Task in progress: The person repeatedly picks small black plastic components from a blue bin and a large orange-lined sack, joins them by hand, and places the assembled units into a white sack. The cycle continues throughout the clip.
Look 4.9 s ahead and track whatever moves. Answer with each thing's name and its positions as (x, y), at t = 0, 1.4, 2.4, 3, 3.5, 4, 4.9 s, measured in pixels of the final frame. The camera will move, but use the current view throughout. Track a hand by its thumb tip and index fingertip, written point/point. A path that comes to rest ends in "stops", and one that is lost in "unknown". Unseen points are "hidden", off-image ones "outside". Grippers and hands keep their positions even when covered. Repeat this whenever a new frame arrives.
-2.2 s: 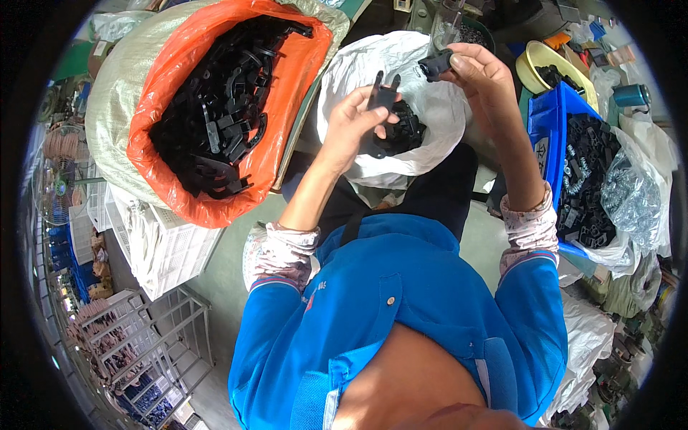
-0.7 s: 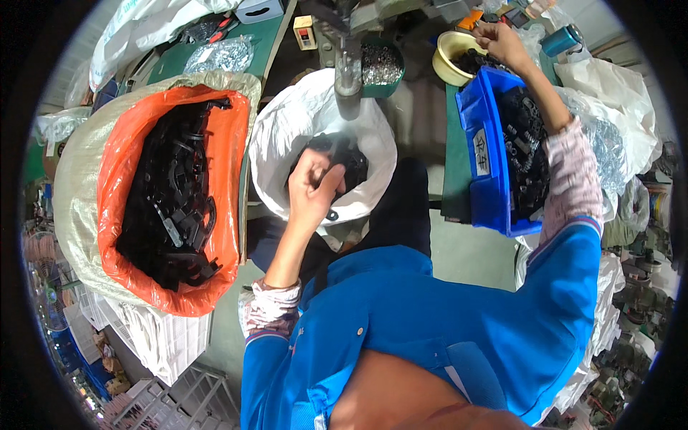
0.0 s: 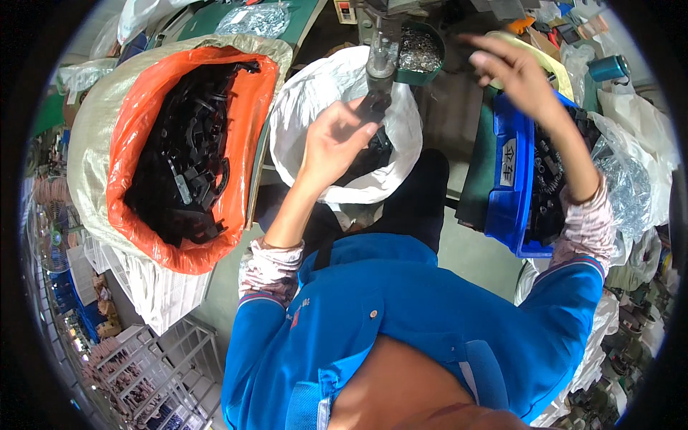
curved black plastic handle: (365, 116) (362, 50) (357, 48) (352, 92) hidden hidden hidden
curved black plastic handle: hidden hidden hidden hidden hidden (147, 184) (415, 161)
left hand: (371, 126)/(357, 128) (363, 62)/(348, 57) (362, 61)/(341, 53) (336, 122)/(327, 92) (197, 172)/(201, 150) (154, 172)/(140, 161) (438, 170)/(443, 157)
right hand: (476, 57)/(462, 42) (405, 45)/(405, 29) (416, 50)/(416, 35) (427, 34)/(427, 28) (433, 32)/(436, 27) (401, 31)/(402, 22) (547, 210)/(557, 202)

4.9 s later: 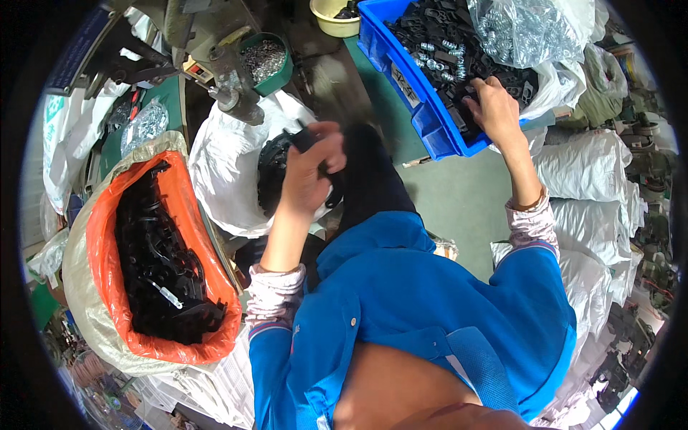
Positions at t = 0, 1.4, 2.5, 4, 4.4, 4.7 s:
curved black plastic handle: (311, 148) (379, 109) (399, 63) (426, 68) (420, 57) (390, 76)
small black plastic block: hidden hidden (443, 57) (449, 82) (444, 74) (426, 76)
small metal spring: hidden (473, 92) (458, 68) (459, 75) (457, 75) (439, 70)
left hand: (334, 140)/(333, 126) (412, 115)/(409, 104) (429, 65)/(425, 60) (453, 76)/(441, 68) (448, 71)/(431, 60) (421, 86)/(414, 66)
right hand: (470, 95)/(473, 82) (480, 90)/(472, 82) (461, 71)/(457, 61) (460, 83)/(452, 91) (462, 80)/(459, 69) (448, 70)/(440, 58)

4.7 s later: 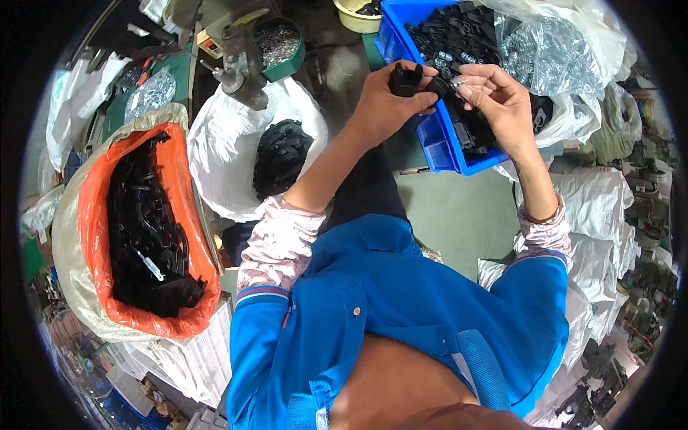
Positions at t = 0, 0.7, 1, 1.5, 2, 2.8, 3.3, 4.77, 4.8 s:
curved black plastic handle: (404, 81) (267, 153) (234, 180) (235, 172) (241, 185) (257, 186) (264, 185) (281, 144) (280, 144)
small black plastic block: (441, 87) (289, 123) (265, 140) (257, 139) (270, 117) (259, 122) (263, 130) hidden hidden
small metal spring: (456, 84) (290, 113) (256, 139) (249, 148) (262, 124) (256, 136) (265, 146) hidden hidden
left hand: (435, 96)/(431, 75) (300, 136)/(281, 115) (252, 157)/(238, 150) (252, 160)/(249, 157) (219, 156)/(247, 151) (253, 178)/(258, 154) (259, 178)/(265, 152) (291, 150)/(284, 152) (291, 151)/(283, 154)
right hand: (465, 85)/(459, 72) (312, 101)/(300, 84) (276, 131)/(266, 134) (266, 135)/(261, 124) (282, 108)/(276, 106) (267, 105)/(261, 104) (266, 113)/(262, 112) (322, 85)/(311, 78) (327, 68)/(317, 61)

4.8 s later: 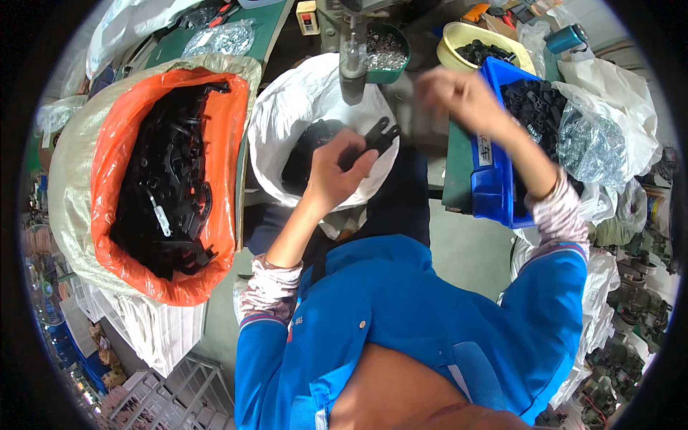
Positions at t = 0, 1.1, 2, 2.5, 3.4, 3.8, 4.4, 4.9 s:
curved black plastic handle: (363, 145) (363, 116) (341, 70) (336, 53) (345, 45) hidden hidden hidden
flat black plastic link: hidden (425, 74) (379, 53) (375, 44) (382, 33) hidden hidden hidden
curved black plastic handle: hidden hidden hidden hidden hidden hidden (137, 200) (305, 147)
left hand: (372, 156)/(363, 155) (375, 124)/(360, 124) (339, 90)/(317, 94) (346, 62)/(318, 55) (348, 56)/(337, 42) (238, 169)/(230, 147) (145, 198)/(129, 190) (283, 141)/(299, 114)
right hand: (430, 96)/(422, 85) (443, 78)/(434, 64) (377, 63)/(372, 45) (381, 44)/(374, 37) (398, 49)/(401, 38) (392, 35)/(392, 29) (381, 29)/(376, 24) (370, 66)/(372, 55)

